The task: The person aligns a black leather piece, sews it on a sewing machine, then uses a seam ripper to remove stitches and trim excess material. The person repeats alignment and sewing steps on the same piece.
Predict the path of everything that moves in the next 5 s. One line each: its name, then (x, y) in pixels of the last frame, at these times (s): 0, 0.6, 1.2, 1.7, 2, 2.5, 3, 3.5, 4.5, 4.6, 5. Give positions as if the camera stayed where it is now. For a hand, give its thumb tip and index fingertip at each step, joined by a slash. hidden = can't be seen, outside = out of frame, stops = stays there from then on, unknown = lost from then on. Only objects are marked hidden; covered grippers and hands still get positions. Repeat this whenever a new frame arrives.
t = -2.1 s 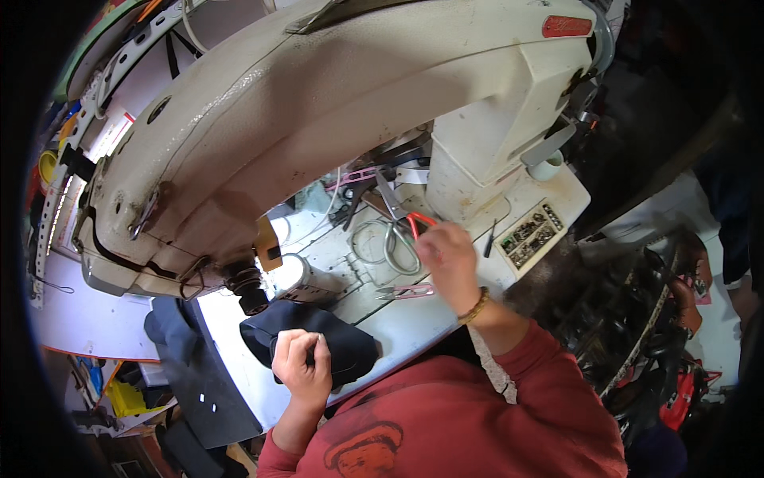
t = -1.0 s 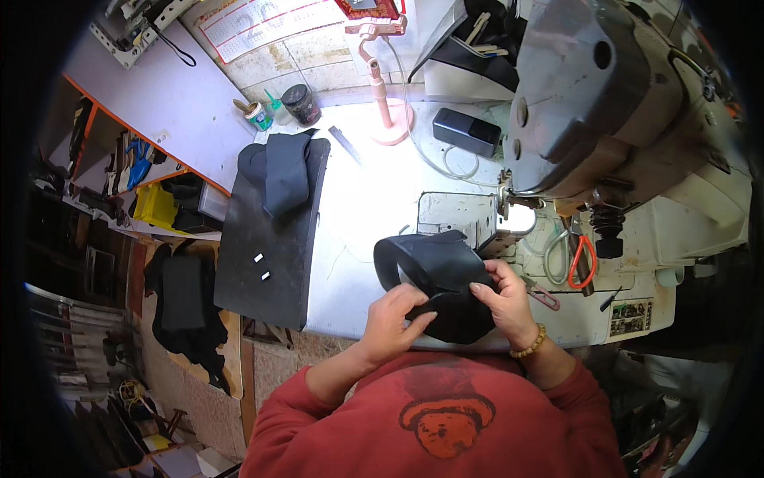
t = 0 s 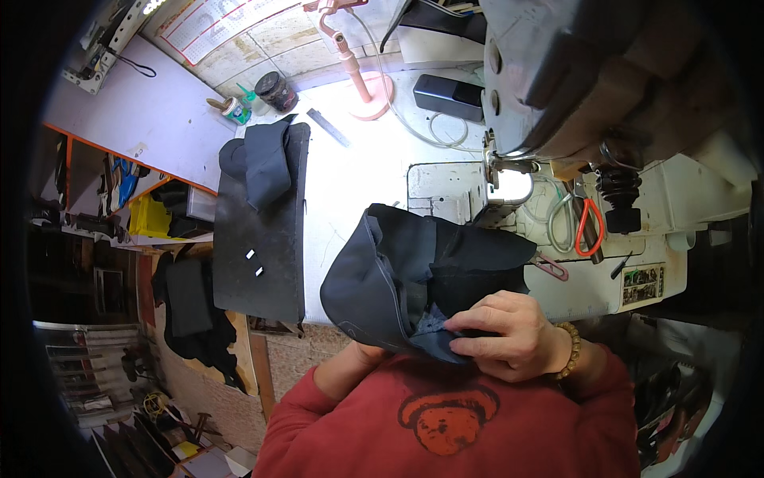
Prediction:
black leather shoe upper: (418, 277) (421, 283) (420, 268) (429, 276) (429, 278) (452, 274) (463, 274) (459, 275) (440, 297) (441, 289) (441, 289)
pink thread snips: (549, 266) (549, 266) (549, 266) (540, 258) (538, 261) (477, 315) (472, 314) (459, 311) (463, 318) (485, 313) (490, 320)
left hand: (415, 294)/(416, 285) (414, 296)/(417, 286) (420, 293)/(425, 282) (413, 290)/(419, 279) (388, 343)/(398, 336) (432, 302)/(431, 283) (442, 312)/(441, 307) (446, 300)/(436, 293) (448, 279)/(436, 274) (417, 262)/(403, 256) (416, 315)/(424, 300)
right hand: (471, 352)/(463, 347) (463, 329)/(467, 322) (468, 320)/(474, 320) (540, 266)/(544, 248) (552, 277)/(548, 263) (477, 323)/(496, 317) (470, 322)/(490, 316) (457, 320)/(474, 313) (462, 321)/(478, 313) (476, 320)/(494, 312) (481, 332)/(492, 313)

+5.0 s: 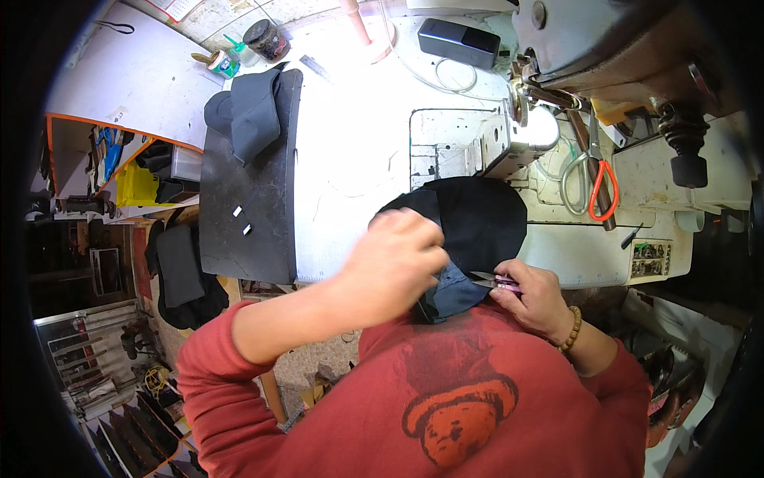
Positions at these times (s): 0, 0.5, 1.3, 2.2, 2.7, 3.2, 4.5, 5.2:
black leather shoe upper: (454, 245) (462, 240) (463, 241) (393, 192) (400, 197) (402, 202) (398, 211) (400, 220)
pink thread snips: (497, 282) (473, 292) (462, 276) (411, 240) (422, 224) (408, 227) (396, 237) (399, 239)
left hand: (420, 275)/(429, 257) (442, 269)/(441, 265) (448, 261)/(442, 257) (361, 242)/(372, 233) (376, 230)/(376, 223) (365, 233)/(366, 218) (358, 248)/(353, 225) (361, 248)/(362, 230)
right hand: (490, 295)/(502, 275) (480, 301)/(487, 284) (462, 286)/(473, 277) (416, 248)/(424, 241) (421, 237)/(430, 218) (421, 243)/(416, 219) (410, 254)/(402, 227) (407, 253)/(405, 231)

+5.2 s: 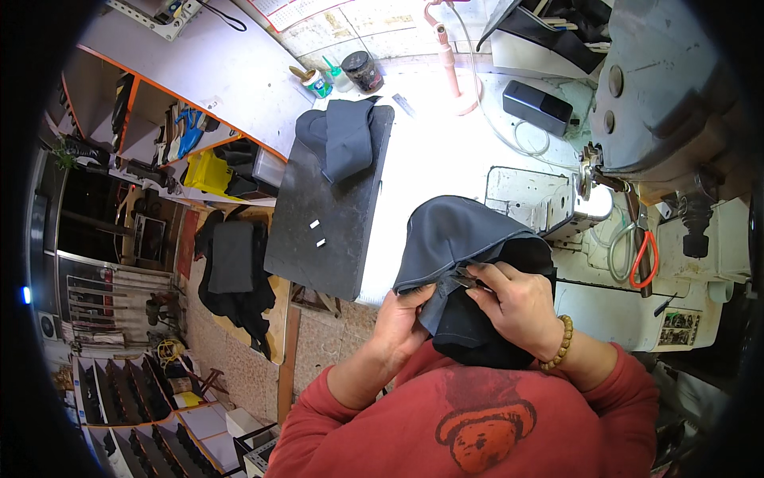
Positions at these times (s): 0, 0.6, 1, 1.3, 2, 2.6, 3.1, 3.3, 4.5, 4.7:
black leather shoe upper: (470, 263) (470, 265) (472, 264) (472, 264) (471, 263) (451, 258) (445, 247) (451, 257) (454, 256) (460, 252)
pink thread snips: (467, 278) (468, 274) (468, 278) (465, 277) (477, 289) (472, 295) (474, 274) (469, 276) (481, 282) (478, 273)
left hand: (432, 280)/(434, 265) (432, 279)/(437, 267) (435, 279)/(438, 266) (433, 282)/(438, 270) (437, 283)/(438, 267) (417, 273)/(416, 256) (422, 270)/(412, 255) (418, 276)/(415, 247) (425, 271)/(425, 247) (437, 268)/(438, 251)
right hand: (472, 292)/(474, 273) (466, 285)/(468, 269) (475, 292)/(473, 271) (470, 292)/(471, 274) (468, 294)/(472, 274) (484, 295)/(481, 292) (467, 283)/(469, 270) (449, 284)/(461, 284) (481, 290)/(478, 291) (460, 302)/(474, 273)

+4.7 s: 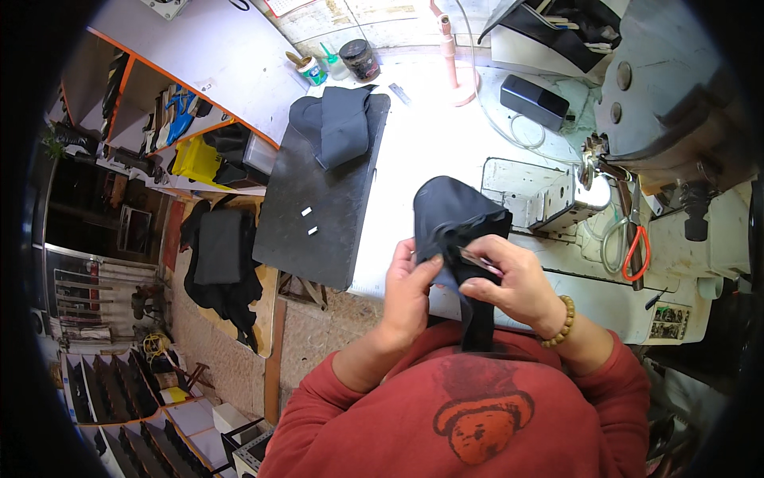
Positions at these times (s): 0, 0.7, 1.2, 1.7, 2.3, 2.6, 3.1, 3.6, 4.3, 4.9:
black leather shoe upper: (458, 239) (483, 261) (478, 261) (470, 268) (479, 262) (501, 280) (516, 287) (518, 286) (515, 291) (516, 292)
pink thread snips: (477, 261) (518, 219) (520, 229) (503, 247) (518, 234) (543, 255) (542, 292) stops
left hand: (434, 256)/(434, 238) (447, 264)/(433, 241) (446, 276)/(443, 274) (455, 286)/(442, 290) (439, 258)/(432, 217) (492, 278)/(502, 270) (508, 276)/(521, 280) (511, 277)/(518, 288) stops
right hand: (460, 289)/(473, 261) (501, 237)/(488, 237) (499, 245)/(491, 246) (482, 265)/(471, 268) (502, 249)/(491, 250) (529, 264)/(538, 245) (545, 307)/(560, 288) (545, 303)/(560, 290) (537, 301)/(550, 285) (542, 304)/(559, 293)

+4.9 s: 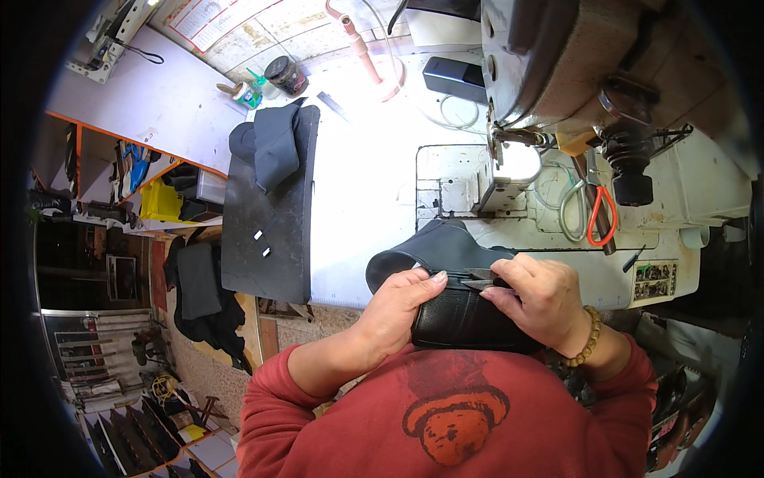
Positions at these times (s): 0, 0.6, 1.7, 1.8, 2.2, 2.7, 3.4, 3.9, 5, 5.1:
pink thread snips: (485, 280) (484, 272) (475, 275) (476, 276) (494, 247) (475, 278) (473, 278) (473, 280) (462, 272) (467, 276)
left hand: (443, 268)/(451, 284) (439, 267)/(444, 282) (440, 271)/(445, 288) (439, 270)/(443, 288) (435, 270)/(439, 287) (435, 271)/(442, 288) (429, 271)/(435, 287) (431, 277)/(443, 293) (428, 277)/(437, 290) (426, 276)/(436, 289)
right hand: (486, 293)/(502, 279) (478, 287)/(491, 270) (477, 289)/(488, 272) (477, 290)/(488, 274) (497, 258)/(492, 255) (480, 291)/(490, 276) (463, 286)/(469, 278) (474, 292)/(484, 277) (459, 287)/(468, 268) (467, 289)/(478, 272)

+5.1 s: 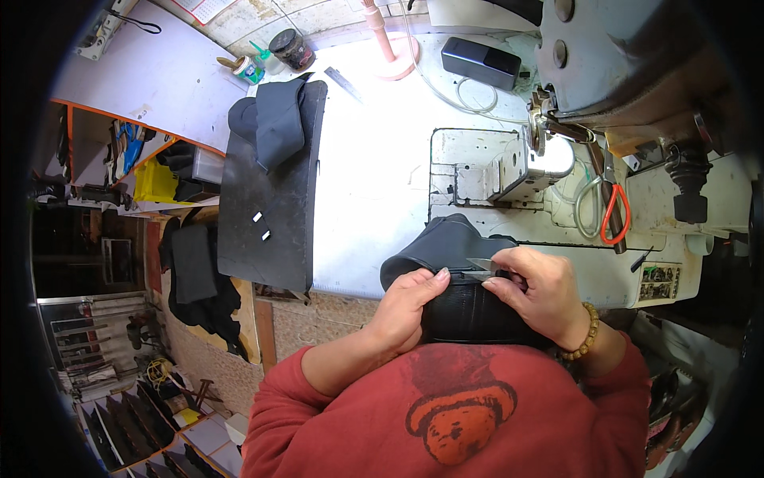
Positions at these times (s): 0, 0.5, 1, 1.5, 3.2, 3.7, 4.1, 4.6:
black leather shoe upper: (458, 282) (458, 281) (454, 269) (456, 269) (445, 272) stops
pink thread snips: (487, 270) (479, 269) (512, 246) (491, 234) (488, 249) (454, 264) (452, 266) (463, 258)
left hand: (442, 268)/(453, 282) (443, 268)/(457, 278) (425, 260)/(449, 259) (430, 274)/(428, 250) (429, 256)/(426, 253) (430, 254)/(426, 253) (430, 255)/(425, 253) (399, 231)/(393, 233)
right hand: (486, 284)/(499, 266) (479, 283)/(490, 265) (482, 252)/(494, 228) (468, 250)/(472, 241) (477, 250)/(492, 228) (456, 276)/(470, 270) (452, 277)/(469, 271) (463, 265)/(476, 259)

